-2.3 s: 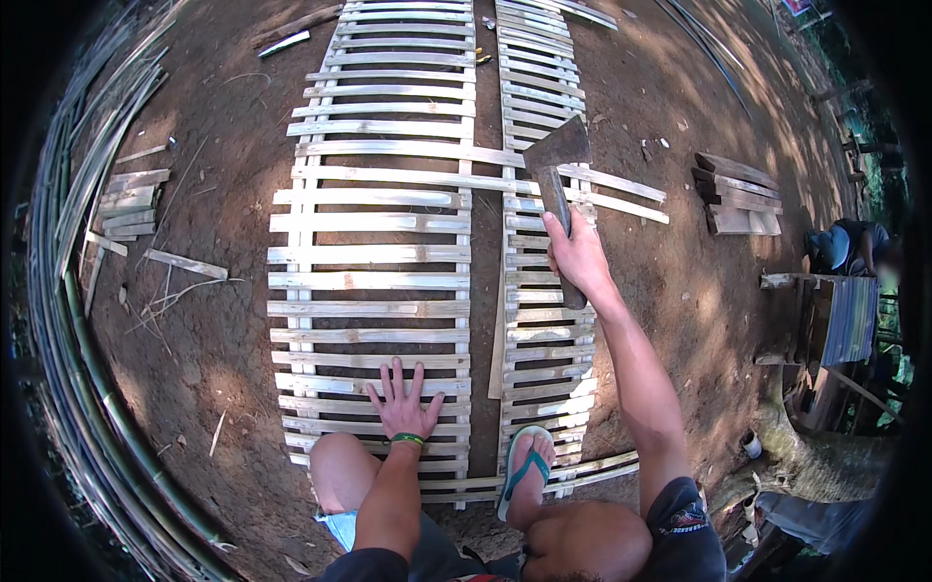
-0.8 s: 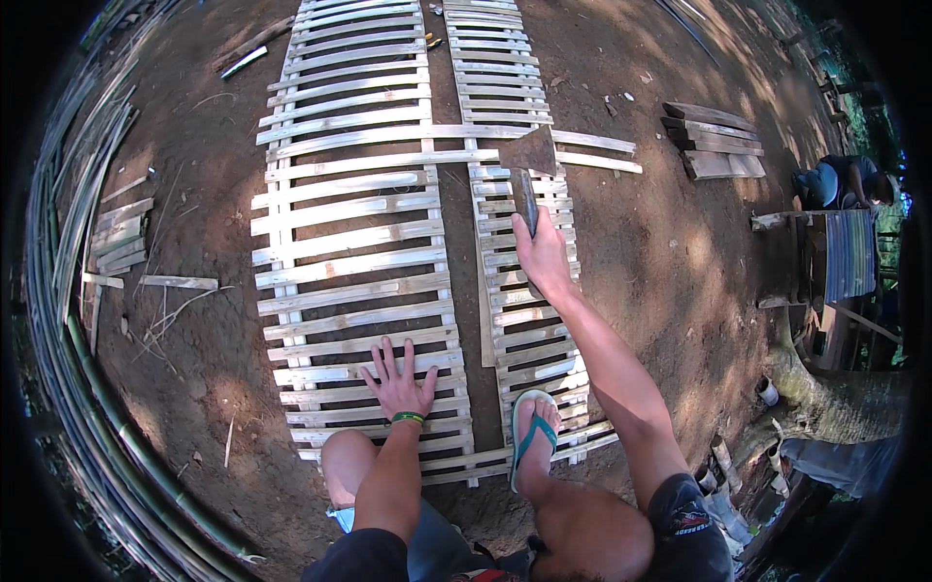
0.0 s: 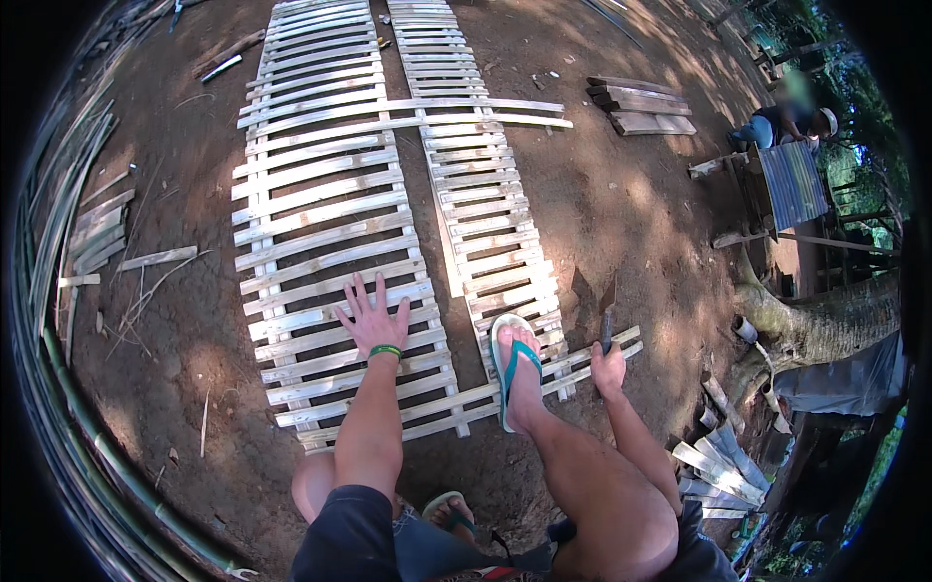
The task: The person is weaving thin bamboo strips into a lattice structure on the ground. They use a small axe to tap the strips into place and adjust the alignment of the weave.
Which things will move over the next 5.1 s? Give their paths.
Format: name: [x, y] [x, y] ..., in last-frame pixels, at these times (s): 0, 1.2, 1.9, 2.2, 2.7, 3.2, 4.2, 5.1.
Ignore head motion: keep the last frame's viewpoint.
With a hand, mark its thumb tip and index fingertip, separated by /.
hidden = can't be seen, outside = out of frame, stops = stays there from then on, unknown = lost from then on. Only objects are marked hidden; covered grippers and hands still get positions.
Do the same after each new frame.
small axe: [606, 326] [650, 415] [650, 415] [650, 415] [650, 415] [650, 415] [639, 415] [564, 316]
bamboo slat lattice panel: [379, 145] [422, 165] [419, 162] [412, 154] [415, 151] [436, 135] [437, 157] [437, 157]
left hand: [410, 301]/[381, 273] [395, 377]/[366, 336] [326, 364]/[308, 316] [321, 348]/[304, 300] [327, 293]/[311, 249] [329, 269]/[313, 227] [438, 322]/[398, 281] unknown
right hand: [592, 339]/[604, 342] [564, 350]/[578, 346] [512, 371]/[526, 365] [496, 361]/[507, 353] [507, 308]/[518, 297] [522, 293]/[530, 266] [625, 424]/[635, 428] [557, 336]/[560, 337]

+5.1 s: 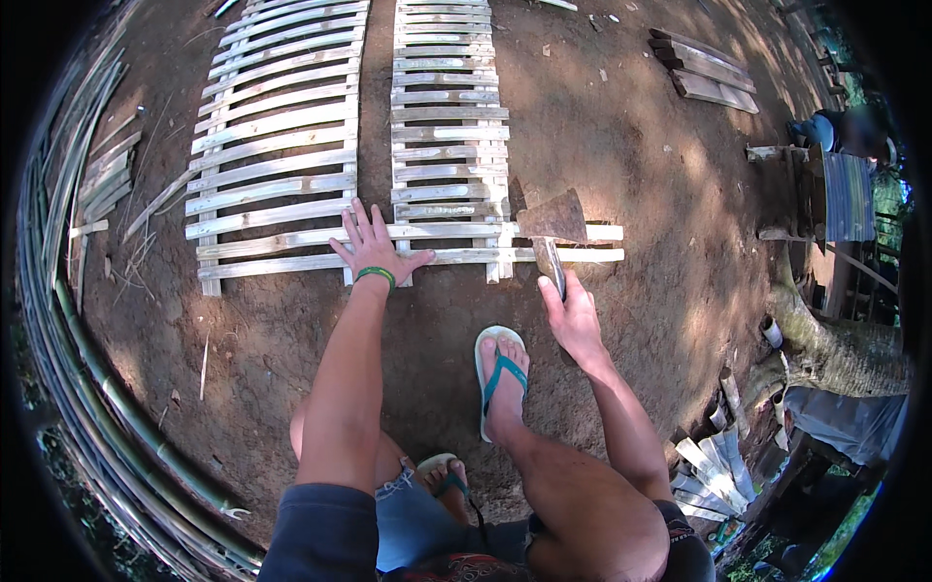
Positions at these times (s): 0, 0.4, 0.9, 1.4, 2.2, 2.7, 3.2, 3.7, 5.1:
small axe: [549, 258] [550, 255] [552, 282] [565, 205] [546, 228] [542, 199] [527, 203] [554, 209] [536, 192]
right hand: [548, 284]/[554, 286] [540, 284]/[552, 287] [537, 299]/[553, 295] [550, 223]/[558, 234] [544, 244]/[561, 236] [539, 205]/[556, 212] [531, 223]/[547, 224] [538, 228]/[550, 228] [533, 209]/[551, 215]

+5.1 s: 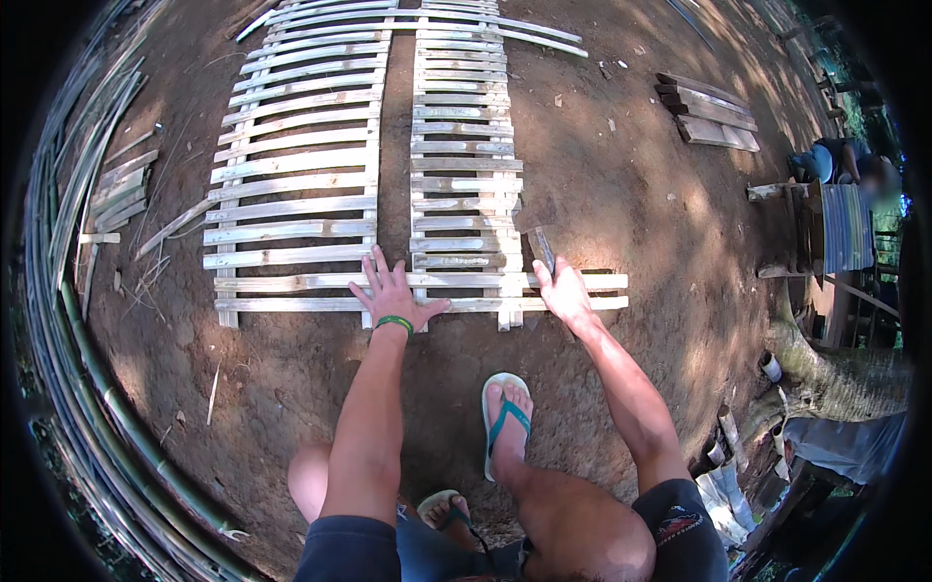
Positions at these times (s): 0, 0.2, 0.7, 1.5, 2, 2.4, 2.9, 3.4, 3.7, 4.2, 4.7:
small axe: [543, 250] [569, 255] [561, 268] [539, 228] [541, 196] [538, 243] [519, 226] [517, 220] [523, 229] [529, 223] [523, 259]
left hand: [446, 309]/[393, 264] [439, 303]/[393, 274] [421, 314]/[378, 285] [428, 319]/[383, 282] [431, 317]/[387, 277] stops
right hand: [538, 263]/[554, 267] [552, 265]/[555, 277] [550, 274]/[552, 286] [535, 238]/[549, 248] [533, 216]/[546, 222] [538, 248]/[554, 250] [517, 233]/[533, 241] [519, 234]/[535, 239] [521, 238]/[538, 246] [522, 243]/[540, 248] [519, 263]/[536, 264]

